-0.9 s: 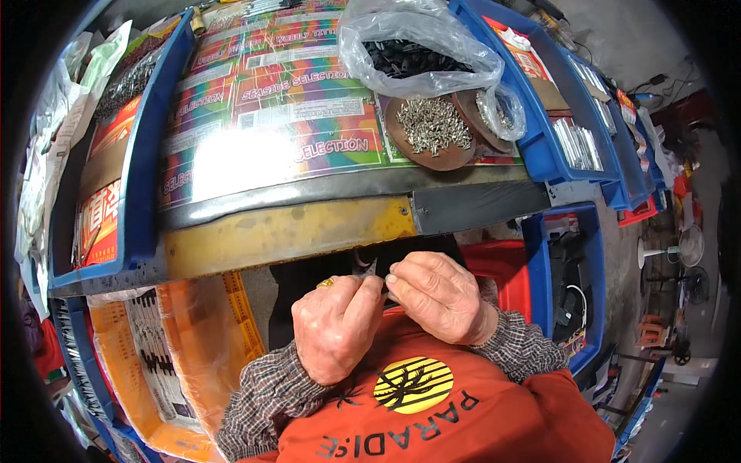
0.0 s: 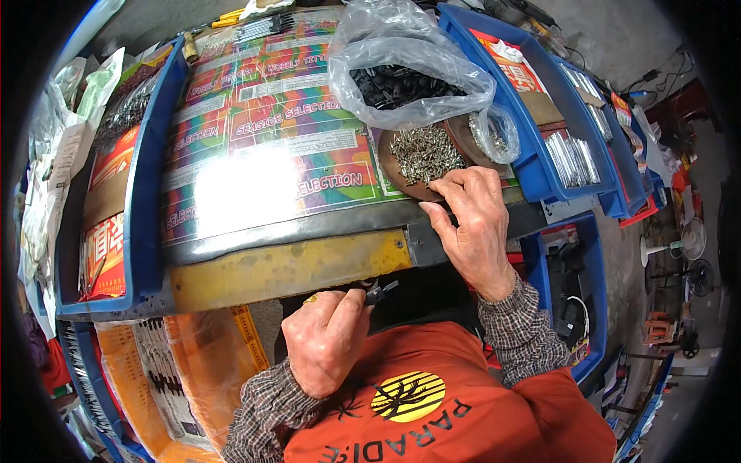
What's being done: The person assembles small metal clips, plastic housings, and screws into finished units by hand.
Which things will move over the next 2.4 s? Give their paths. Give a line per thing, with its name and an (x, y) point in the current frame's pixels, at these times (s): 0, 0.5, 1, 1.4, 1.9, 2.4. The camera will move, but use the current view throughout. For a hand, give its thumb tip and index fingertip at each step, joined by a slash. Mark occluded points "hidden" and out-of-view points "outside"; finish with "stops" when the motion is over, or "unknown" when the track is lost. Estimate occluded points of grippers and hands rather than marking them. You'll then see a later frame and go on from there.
black plastic housing with metal clip: (376, 294) (376, 294) (377, 298) (379, 303) (382, 309) (386, 316)
left hand: (360, 311)/(361, 293) (358, 308)/(358, 295) (360, 312)/(359, 298) (372, 321)/(372, 308) (381, 326)/(382, 315) (377, 325)/(374, 315)
right hand: (431, 204)/(437, 182) (426, 199)/(432, 190) (410, 248)/(414, 241) (390, 314)/(387, 302) (395, 321)/(398, 310) (399, 315)/(402, 306)

